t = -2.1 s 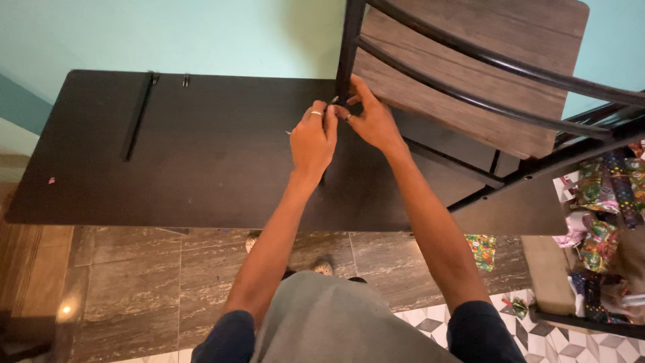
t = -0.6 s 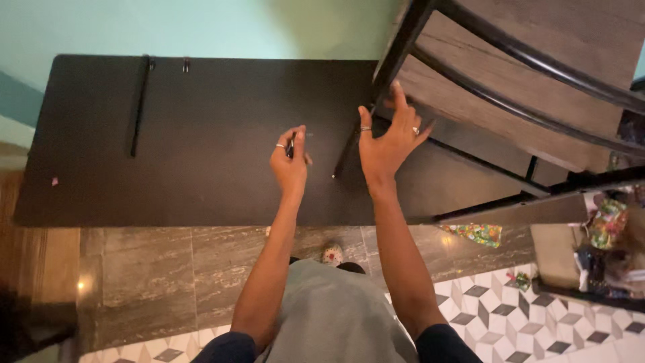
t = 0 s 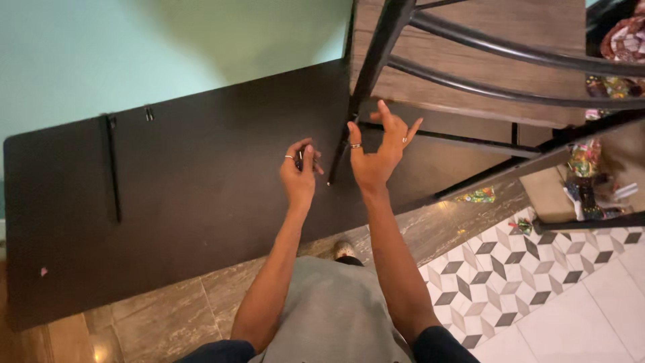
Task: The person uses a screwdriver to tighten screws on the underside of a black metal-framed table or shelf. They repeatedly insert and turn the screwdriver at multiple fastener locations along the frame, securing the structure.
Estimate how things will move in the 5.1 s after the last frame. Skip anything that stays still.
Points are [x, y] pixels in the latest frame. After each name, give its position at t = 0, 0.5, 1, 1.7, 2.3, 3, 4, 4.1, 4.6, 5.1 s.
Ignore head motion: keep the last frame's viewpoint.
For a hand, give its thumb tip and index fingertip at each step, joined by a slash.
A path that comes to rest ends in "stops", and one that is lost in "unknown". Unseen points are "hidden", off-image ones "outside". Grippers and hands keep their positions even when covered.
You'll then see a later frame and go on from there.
teal and black T-handle hex screwdriver: [300, 160] [295, 169] [254, 198] [251, 197] [251, 189] [262, 187] [232, 206] [235, 200] [226, 165] [248, 168]
small dark screw: [354, 117] [364, 133] [261, 180] [245, 162] [221, 106] [224, 93] [133, 107] stops
left hand: [309, 147]/[311, 141] [306, 162]/[302, 146] [264, 186]/[262, 187] [236, 166]/[244, 175] [240, 160]/[238, 170] [248, 157]/[247, 167] [225, 180]/[218, 188] [231, 174]/[228, 181] [235, 157]/[235, 144] [256, 153]/[262, 145]
right hand: [351, 123]/[382, 102] [351, 151]/[366, 146] [269, 192]/[271, 178] [248, 169]/[248, 162] [222, 104]/[225, 101] [228, 94]/[230, 93] [244, 187]/[248, 186] [242, 197]/[248, 203] [249, 180]/[253, 177] [311, 163]/[315, 159]

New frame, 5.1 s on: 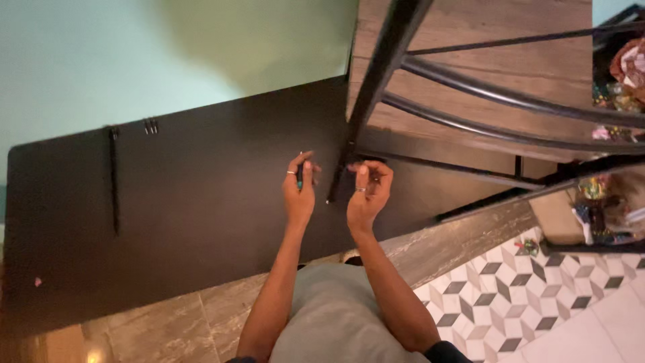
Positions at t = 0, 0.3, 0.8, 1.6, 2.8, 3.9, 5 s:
teal and black T-handle hex screwdriver: [300, 176] [333, 175] [346, 178] [342, 173] [363, 160] [369, 169] [363, 161]
left hand: [308, 162]/[312, 153] [340, 161]/[341, 152] [353, 167]/[341, 163] [350, 161]/[340, 158] [369, 151]/[362, 143] [347, 150]/[348, 151] [372, 155]/[363, 149]
right hand: [364, 170]/[368, 166] [390, 156]/[388, 153] [373, 137]/[370, 108] [369, 113]/[358, 104] [383, 132]/[357, 120] [372, 132]/[359, 120] [371, 136]/[369, 111]

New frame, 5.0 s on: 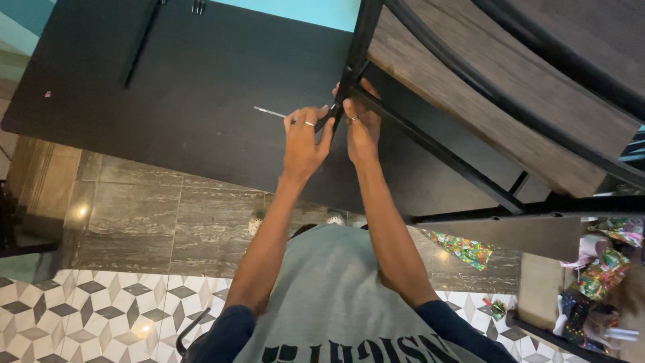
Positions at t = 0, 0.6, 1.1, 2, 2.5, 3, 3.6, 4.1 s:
left hand: [333, 121]/[326, 110] [330, 120]/[324, 107] [325, 126]/[318, 116] [325, 124]/[319, 111] [323, 119]/[317, 110] [321, 117]/[319, 105] [323, 113]/[324, 114] [321, 111]/[317, 107]
right hand: [344, 104]/[359, 81] [354, 122]/[358, 114] [348, 111]/[368, 83] [346, 101]/[380, 81] [392, 88]/[397, 97] [334, 88]/[368, 79] [347, 83]/[366, 75] [331, 92]/[365, 78]

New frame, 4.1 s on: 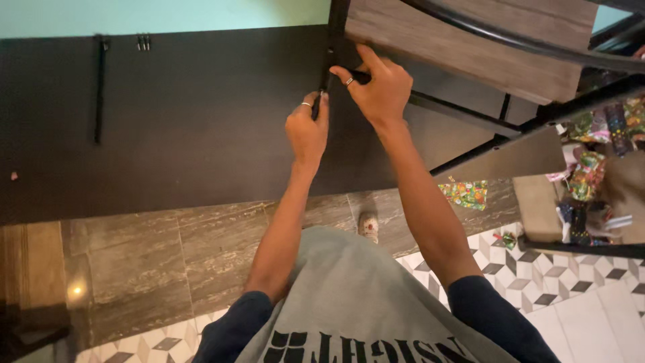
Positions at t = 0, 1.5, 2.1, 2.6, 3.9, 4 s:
teal and black T-handle hex screwdriver: [316, 107] [323, 107] [327, 107] [333, 127] [326, 111] [328, 110]
left hand: [325, 93]/[317, 91] [329, 103]/[324, 90] [333, 101]/[327, 91] [324, 93]/[326, 99] [334, 103]/[329, 93] [334, 103]/[328, 92]
right hand: [332, 71]/[361, 47] [343, 68]/[363, 43] [344, 67]/[367, 44] stops

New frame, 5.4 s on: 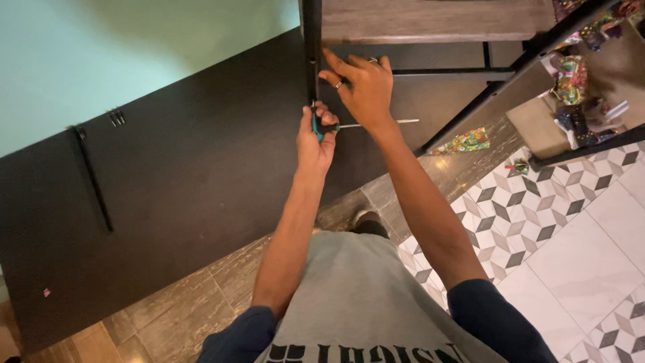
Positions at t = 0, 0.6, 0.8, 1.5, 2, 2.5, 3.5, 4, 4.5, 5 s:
teal and black T-handle hex screwdriver: [324, 128] [326, 133] [323, 134] [320, 127] [322, 126] [322, 128] [308, 129] [300, 128] [315, 154] [305, 186]
left hand: [305, 107]/[317, 107] [305, 111]/[319, 108] [301, 115]/[316, 112] [308, 100]/[305, 90] [309, 102]/[305, 96] [292, 38]/[321, 57] [309, 38]/[322, 59] [302, 31]/[317, 66] [294, 27]/[316, 64] [298, 26]/[317, 63]
right hand: [320, 74]/[326, 47] [321, 78]/[324, 55] [314, 79]/[319, 56] [328, 99]/[332, 84] [317, 120]/[326, 113] [326, 127]/[333, 110] [303, 131]/[308, 117] [297, 129]/[298, 120] [309, 151]/[315, 143] [302, 175]/[307, 168]

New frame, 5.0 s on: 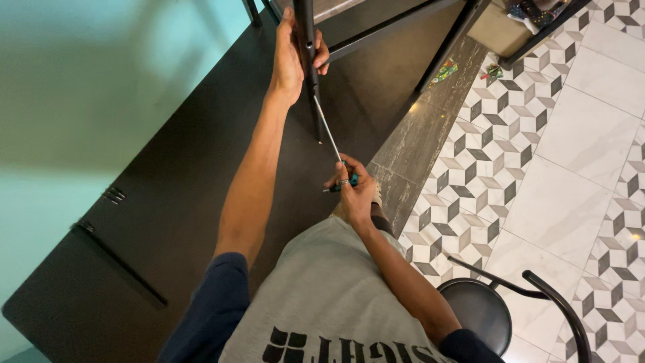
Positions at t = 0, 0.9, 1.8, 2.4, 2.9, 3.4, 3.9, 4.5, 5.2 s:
teal and black T-handle hex screwdriver: [346, 173] [346, 169] [348, 163] [343, 160] [342, 158] [354, 153] [344, 158] [346, 160] [343, 164]
right hand: [339, 163]/[338, 156] [342, 152]/[337, 146] [356, 146]/[336, 136] [354, 162]/[344, 136] [358, 164]/[341, 153] [356, 160]/[364, 142] [335, 165]/[342, 143] [348, 163]/[348, 139] [330, 162]/[332, 140]

